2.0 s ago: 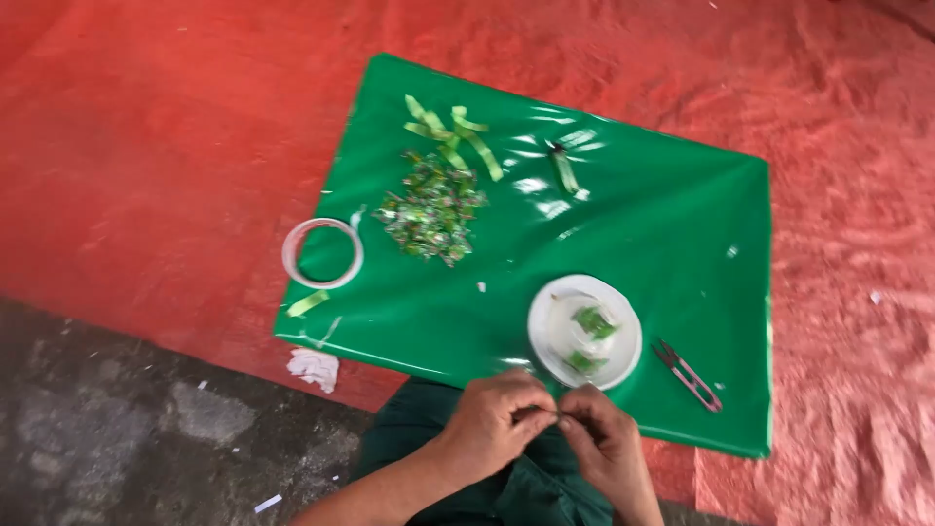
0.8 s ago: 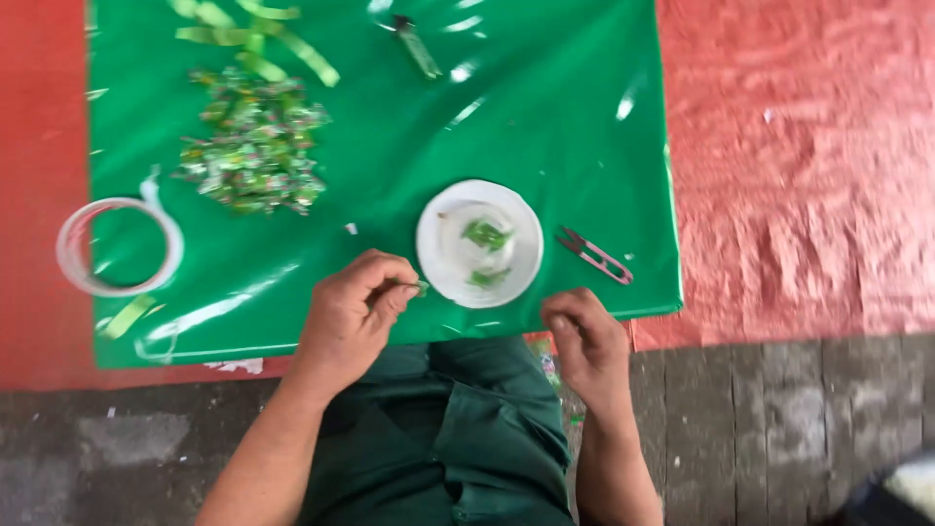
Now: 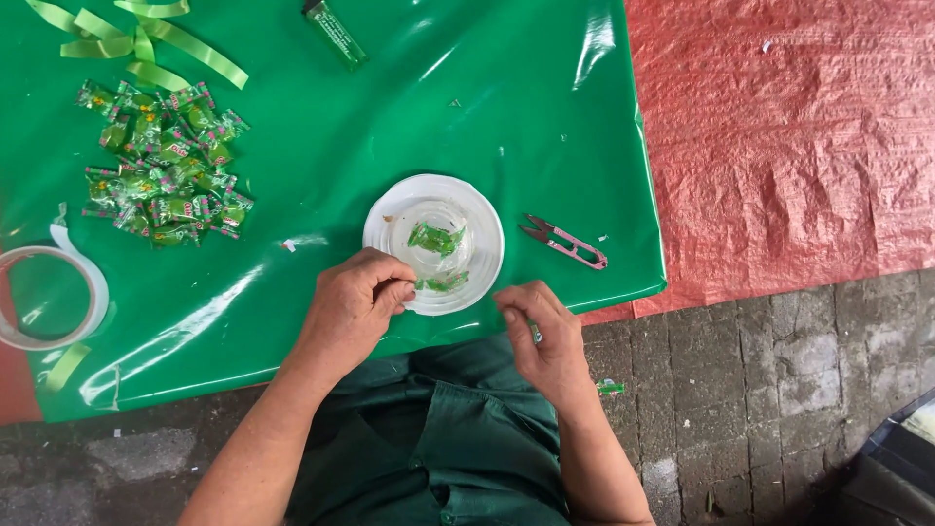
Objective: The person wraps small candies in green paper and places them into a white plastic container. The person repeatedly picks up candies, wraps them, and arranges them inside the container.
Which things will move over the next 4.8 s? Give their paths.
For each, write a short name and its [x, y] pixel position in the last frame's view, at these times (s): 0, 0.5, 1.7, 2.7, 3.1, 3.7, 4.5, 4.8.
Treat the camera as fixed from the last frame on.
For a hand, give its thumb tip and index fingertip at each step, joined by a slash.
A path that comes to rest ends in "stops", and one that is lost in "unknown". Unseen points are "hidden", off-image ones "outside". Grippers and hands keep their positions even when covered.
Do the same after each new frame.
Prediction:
green wrapped candy: hidden hidden hidden hidden hidden [245, 295] [425, 408] [433, 414]
left hand: [410, 281]/[416, 280] [409, 281]/[416, 286] [419, 295]/[434, 286] [387, 313]/[392, 306] [275, 262]/[278, 255] [260, 301]/[235, 286] [415, 411]/[415, 406] [422, 413]/[423, 411]
right hand: [507, 306]/[492, 302] [503, 286]/[500, 256] [491, 286]/[479, 264] [503, 290]/[486, 274] [503, 284]/[488, 268] [521, 297]/[509, 291] [437, 416]/[436, 407] [442, 413]/[436, 406]

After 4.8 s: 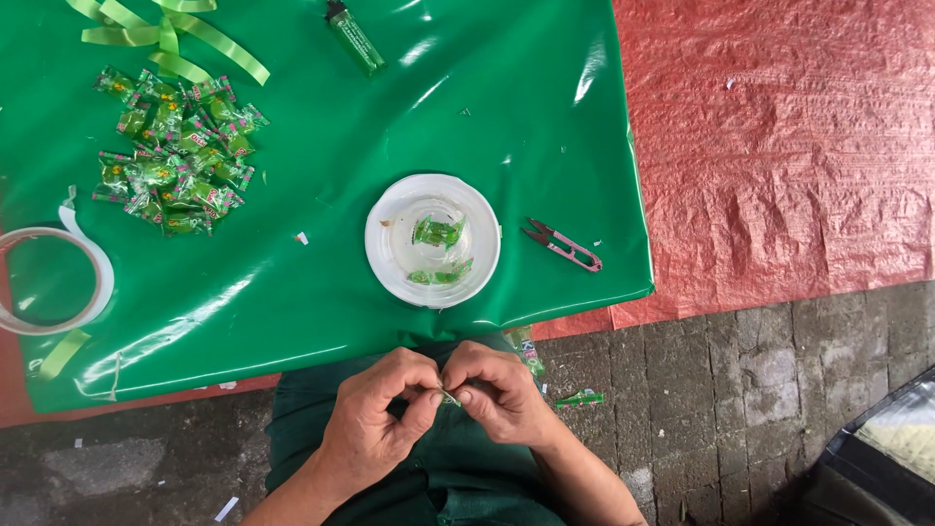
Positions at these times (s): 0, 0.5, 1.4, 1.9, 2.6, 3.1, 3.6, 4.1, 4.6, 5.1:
green wrapped candy: [447, 394] [455, 385] [453, 375] [449, 372] [441, 379] [435, 369] [422, 368] [430, 370] stops
left hand: [438, 393]/[436, 393] [449, 386]/[451, 375] [447, 381]/[450, 379] [449, 380]/[445, 365] [432, 378]/[431, 378] [428, 378]/[427, 371] [407, 403]/[423, 391] [409, 375]/[411, 379] [420, 370]/[433, 352] [422, 365]/[423, 358]
right hand: [457, 393]/[448, 389] [456, 390]/[457, 381] [463, 371]/[455, 368] [456, 372]/[454, 368] [446, 393]/[437, 370] [444, 364]/[436, 364] [455, 370]/[444, 385] [462, 381]/[453, 355] [450, 358]/[444, 355] [442, 369]/[439, 359]

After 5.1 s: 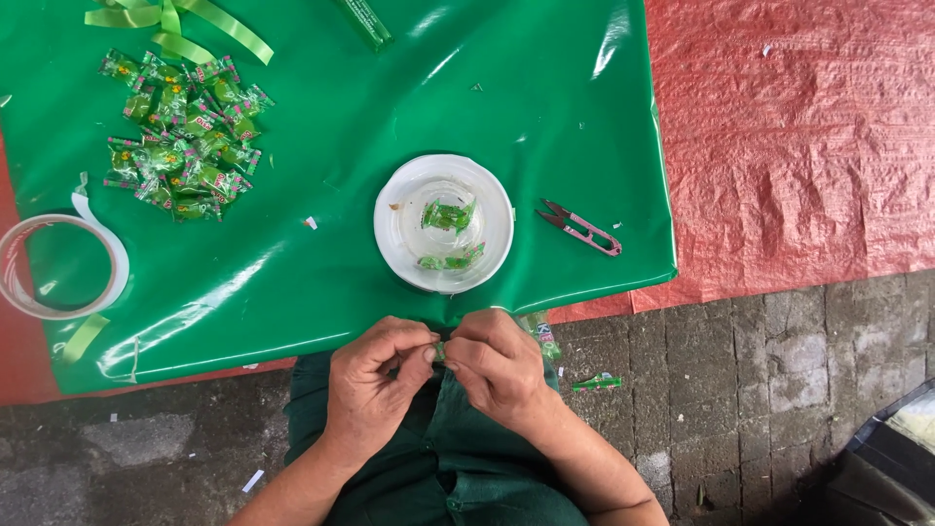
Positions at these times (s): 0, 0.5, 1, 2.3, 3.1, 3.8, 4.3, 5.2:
white round plastic container: [444, 224] [444, 224] [444, 224] [444, 224] [422, 225] stops
green wrapped candy: [440, 352] [449, 351] [394, 279] [413, 246] [417, 269] stops
left hand: [431, 353]/[433, 346] [449, 363]/[449, 344] [386, 272]/[396, 276] [405, 240]/[416, 233] [370, 269]/[358, 220] [417, 289]/[367, 181] [417, 286]/[384, 196] [405, 278]/[390, 205]
right hand: [451, 358]/[448, 347] [457, 349]/[460, 351] [498, 322]/[490, 309] [510, 273]/[514, 247] [491, 251]/[485, 227] [472, 278]/[491, 236] [442, 277]/[468, 221] [460, 248]/[470, 238]

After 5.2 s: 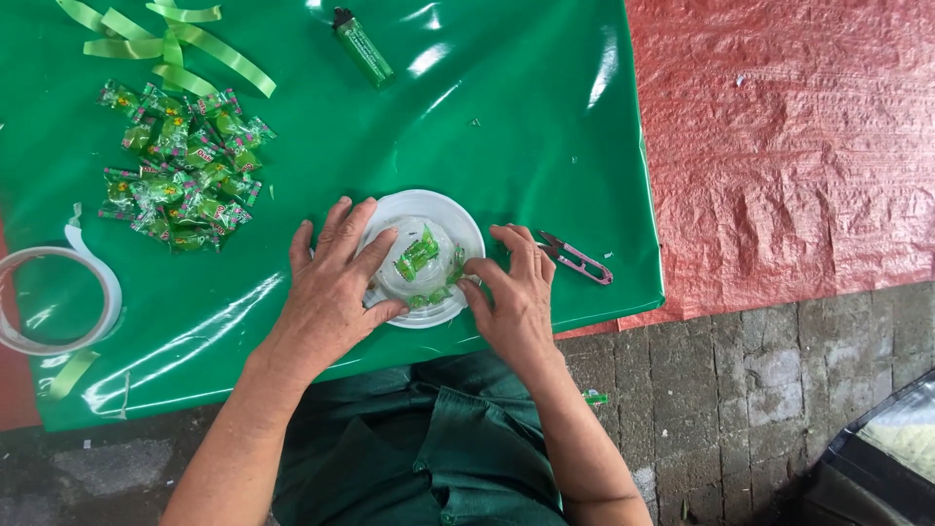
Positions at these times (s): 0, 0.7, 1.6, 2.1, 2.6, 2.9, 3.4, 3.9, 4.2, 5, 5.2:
green wrapped candy: hidden hidden hidden [299, 341] [411, 406] [403, 441] [404, 437] [363, 350] [380, 304] [396, 296] [397, 294]
left hand: [405, 309]/[390, 238] [405, 307]/[392, 240] [203, 180]/[199, 174] [295, 343]/[296, 320] [403, 420]/[401, 394] [398, 423]/[404, 430] [394, 408]/[413, 413] [366, 348]/[371, 329] [379, 301]/[384, 290] [390, 298]/[388, 293] [387, 292]/[378, 292]
right hand: [459, 280]/[469, 271] [460, 280]/[468, 271] [509, 291]/[496, 286] [502, 372]/[488, 362] [433, 399]/[430, 392] [424, 426]/[423, 428] [426, 421]/[424, 414] [525, 329]/[512, 320] [510, 321]/[501, 310] [518, 306]/[510, 293] [513, 305]/[507, 292]

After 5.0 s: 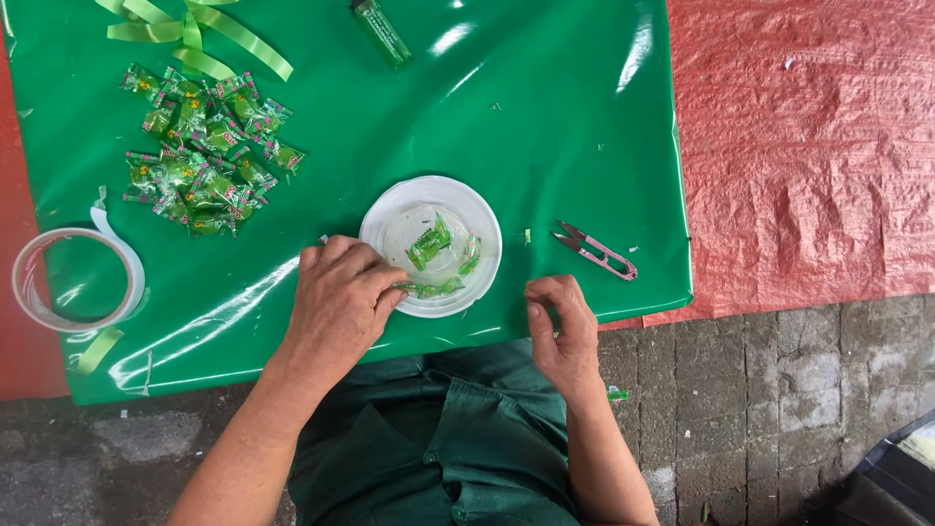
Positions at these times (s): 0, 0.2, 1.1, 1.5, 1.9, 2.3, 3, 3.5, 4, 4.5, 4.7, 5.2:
green wrapped candy: [408, 286] [409, 284] [411, 278] [437, 300] stops
green wrapped candy: [285, 156] [285, 156] [285, 156] [285, 156] [285, 156] [285, 156] [285, 156] [332, 234] [387, 325] [448, 426] [454, 410] [446, 421]
left hand: [403, 287]/[402, 282] [401, 282]/[392, 281] [400, 280]/[392, 257] [371, 254]/[383, 234] [379, 296]/[391, 289] [366, 245]/[354, 214] [311, 277]/[313, 249] [303, 172]/[301, 171] [299, 182]/[291, 183] [436, 421]/[450, 386] [431, 410]/[433, 401] [447, 433]/[437, 382]
right hand: [534, 300]/[526, 287] [529, 300]/[523, 286] [527, 296]/[521, 283] [487, 319]/[480, 309] [499, 298]/[488, 287] [554, 278]/[543, 268] [547, 274]/[536, 266] [545, 276]/[532, 267] [553, 278]/[538, 267] [442, 450]/[471, 428] [482, 424]/[476, 412] [467, 414]/[470, 410]

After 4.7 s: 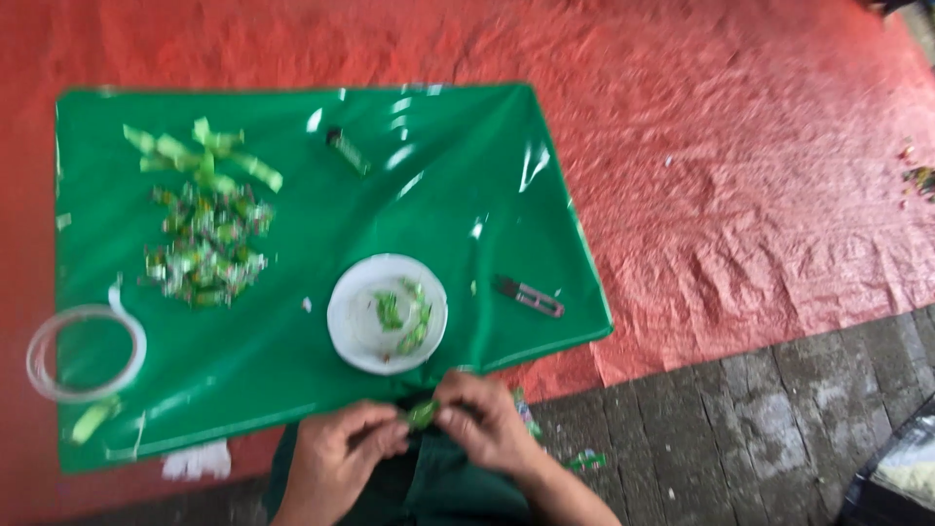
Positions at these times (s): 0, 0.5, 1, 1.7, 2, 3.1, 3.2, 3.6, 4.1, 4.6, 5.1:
green wrapped candy: [421, 416] [407, 416] [387, 402] [384, 326] [393, 324] [397, 301] stops
left hand: [403, 430]/[404, 426] [417, 441]/[406, 400] [401, 432]/[392, 403] [379, 354]/[379, 342] [379, 356]/[383, 343] [380, 353]/[357, 331] [381, 358]/[349, 288] [388, 355]/[355, 275] [343, 315]/[335, 280] [356, 358]/[332, 309] [354, 340]/[352, 310]
right hand: [443, 413]/[439, 414] [431, 412]/[435, 416] [406, 424]/[410, 426] [473, 356]/[462, 352] [477, 349]/[467, 345] [469, 345]/[460, 336] [462, 344]/[459, 324] [449, 335]/[457, 300] [441, 346]/[444, 339] [451, 316]/[446, 303] [445, 352]/[454, 326]

